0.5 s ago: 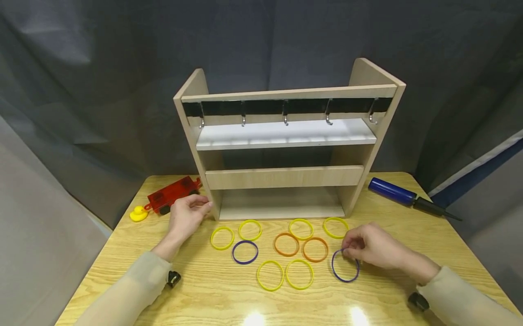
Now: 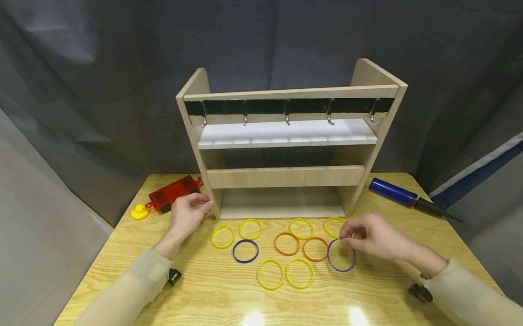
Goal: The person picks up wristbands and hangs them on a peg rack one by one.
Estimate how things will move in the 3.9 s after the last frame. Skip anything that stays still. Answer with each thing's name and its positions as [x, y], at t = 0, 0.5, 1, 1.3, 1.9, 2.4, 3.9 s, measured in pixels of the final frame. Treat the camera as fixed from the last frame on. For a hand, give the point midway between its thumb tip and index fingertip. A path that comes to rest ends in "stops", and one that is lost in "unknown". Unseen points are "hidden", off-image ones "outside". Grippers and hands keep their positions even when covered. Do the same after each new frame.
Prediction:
blue wristband: [342, 254] [321, 238] [299, 214] [286, 202] [262, 179] [240, 168] [211, 137]
right hand: [347, 240] [330, 225] [314, 205] [303, 193] [283, 171] [263, 163] [233, 143]

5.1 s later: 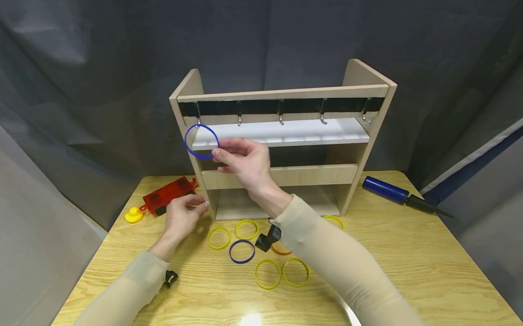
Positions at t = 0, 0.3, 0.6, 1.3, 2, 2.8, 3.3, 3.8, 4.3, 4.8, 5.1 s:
yellow wristband: [333, 223] [333, 223] [333, 223] [333, 223] [333, 223] [330, 227] [330, 229] [326, 229] [320, 222] [303, 215] [292, 207]

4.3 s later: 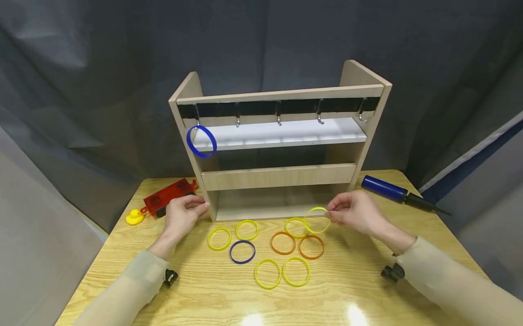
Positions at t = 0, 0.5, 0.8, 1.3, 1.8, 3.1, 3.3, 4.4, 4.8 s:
yellow wristband: [317, 220] [301, 212] [289, 205] [271, 191] [250, 178] [195, 137] [199, 139] stops
right hand: [332, 213] [318, 206] [308, 199] [291, 185] [271, 173] [224, 141] [226, 142] [226, 150] [255, 168]

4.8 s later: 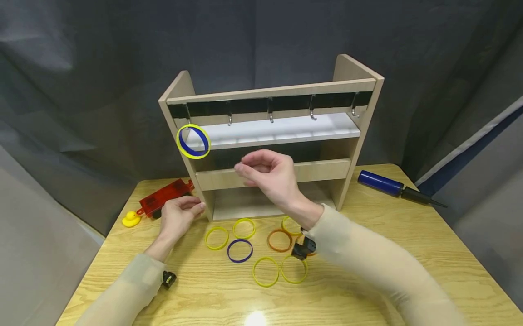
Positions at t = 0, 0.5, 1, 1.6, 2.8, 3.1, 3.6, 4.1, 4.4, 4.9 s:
orange wristband: [309, 247] [309, 247] [309, 247] [307, 244] [309, 244] [310, 242] [304, 234] [289, 210] [273, 193] [245, 149]
right hand: [249, 167] [307, 207] [322, 231] [319, 234] [322, 233] [323, 232] [318, 223] [307, 202] [293, 183] [270, 144]

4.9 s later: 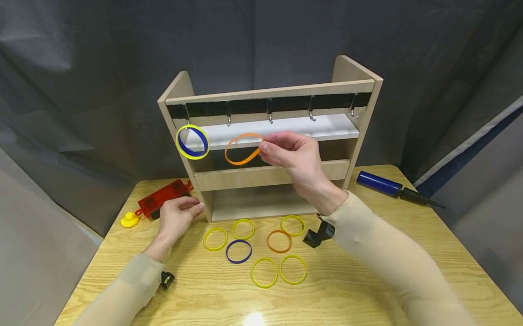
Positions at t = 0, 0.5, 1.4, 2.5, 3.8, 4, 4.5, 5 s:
orange wristband: [244, 149] [229, 135] stops
right hand: [270, 145] [258, 135] [255, 148] [276, 185] [306, 259] [306, 259] [306, 256] [304, 255]

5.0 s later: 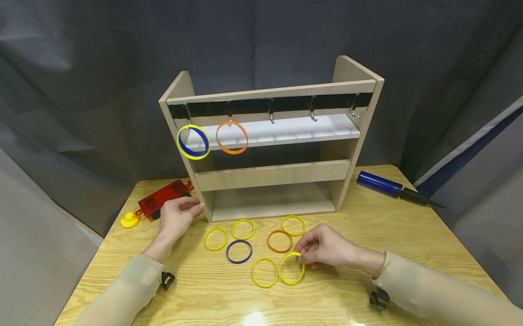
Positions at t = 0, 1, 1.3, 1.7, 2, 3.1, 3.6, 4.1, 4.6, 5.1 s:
yellow wristband: [292, 268] [282, 239] [277, 226] [264, 198] [254, 173] [236, 134] stops
right hand: [304, 255] [297, 229] [293, 216] [283, 190] [276, 168] [256, 138] [253, 146] [260, 150] [293, 186] [311, 218]

